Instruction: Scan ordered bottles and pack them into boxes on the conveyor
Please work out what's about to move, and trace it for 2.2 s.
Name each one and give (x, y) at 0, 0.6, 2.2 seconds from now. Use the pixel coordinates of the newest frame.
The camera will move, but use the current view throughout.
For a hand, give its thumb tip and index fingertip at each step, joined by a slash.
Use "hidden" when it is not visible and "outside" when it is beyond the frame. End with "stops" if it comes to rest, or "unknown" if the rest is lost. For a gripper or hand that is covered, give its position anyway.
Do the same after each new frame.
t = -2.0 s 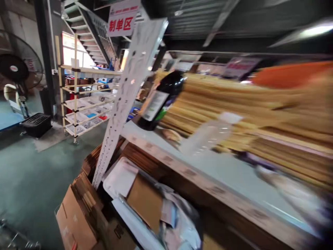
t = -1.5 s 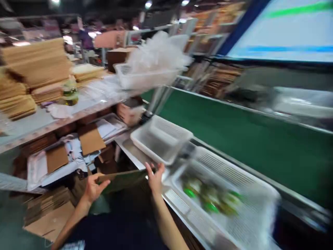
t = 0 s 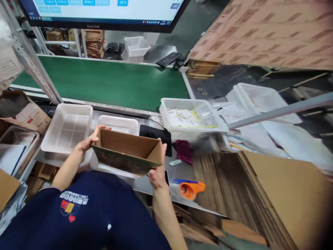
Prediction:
green-printed cardboard box: (127, 151) (125, 154) (93, 128)
left hand: (96, 137)/(104, 126) (104, 134)/(104, 126) (80, 129)/(86, 137)
right hand: (148, 168)/(156, 142) (150, 151)/(150, 145) (122, 133)/(134, 122)

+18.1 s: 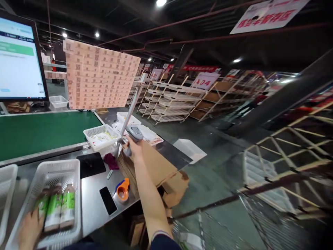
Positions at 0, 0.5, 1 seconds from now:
gray handheld barcode scanner: (134, 133) (135, 100) (88, 183)
right hand: (124, 133)/(128, 140) (129, 100)/(131, 102) (89, 192)/(88, 185)

